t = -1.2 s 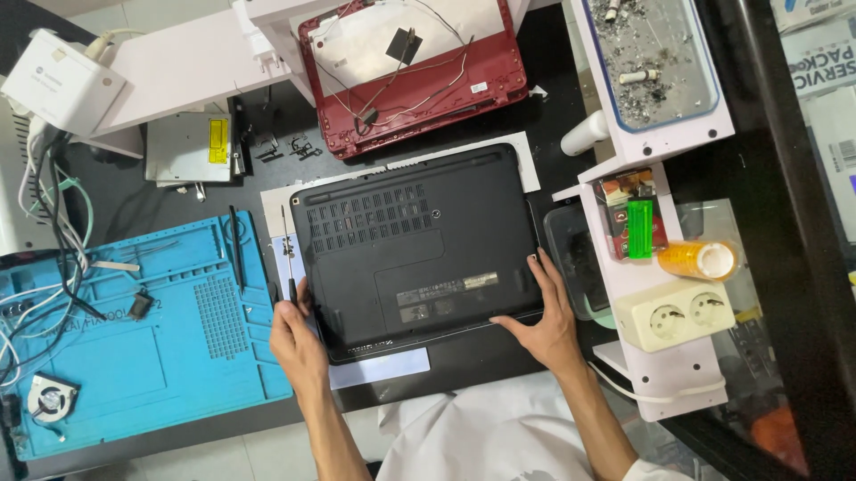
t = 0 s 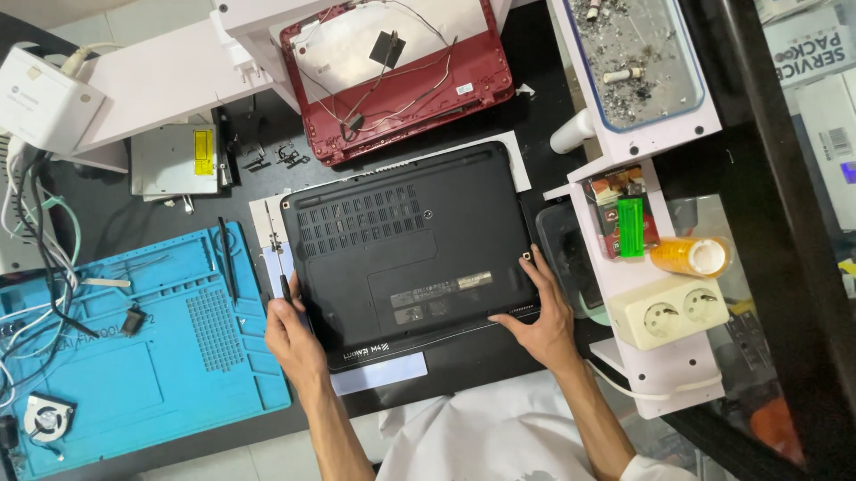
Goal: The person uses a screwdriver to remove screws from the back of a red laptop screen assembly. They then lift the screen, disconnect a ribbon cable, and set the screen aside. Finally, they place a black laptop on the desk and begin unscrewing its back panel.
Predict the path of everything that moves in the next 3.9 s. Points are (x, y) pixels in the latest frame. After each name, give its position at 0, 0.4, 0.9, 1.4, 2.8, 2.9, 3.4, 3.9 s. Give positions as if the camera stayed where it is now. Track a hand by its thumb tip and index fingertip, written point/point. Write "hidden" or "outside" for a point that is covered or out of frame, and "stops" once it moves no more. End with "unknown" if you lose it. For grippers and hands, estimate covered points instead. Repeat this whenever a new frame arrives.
black-handled screwdriver: (282, 269) (299, 266) (374, 251) (392, 235) (436, 192) (438, 194) (433, 194) (429, 194)
left hand: (276, 301)/(301, 290) (283, 290)/(286, 288) (356, 263)/(351, 257) (382, 242)/(376, 236) (407, 231)/(424, 201) (409, 233)/(428, 203) (403, 216)/(405, 204) (413, 219)/(421, 198)
right hand: (492, 316)/(524, 258) (494, 316)/(524, 258) (494, 313)/(520, 257) (493, 311)/(521, 255) (441, 284)/(441, 244) (439, 280)/(438, 243) (435, 273)/(432, 236) (435, 272)/(431, 238)

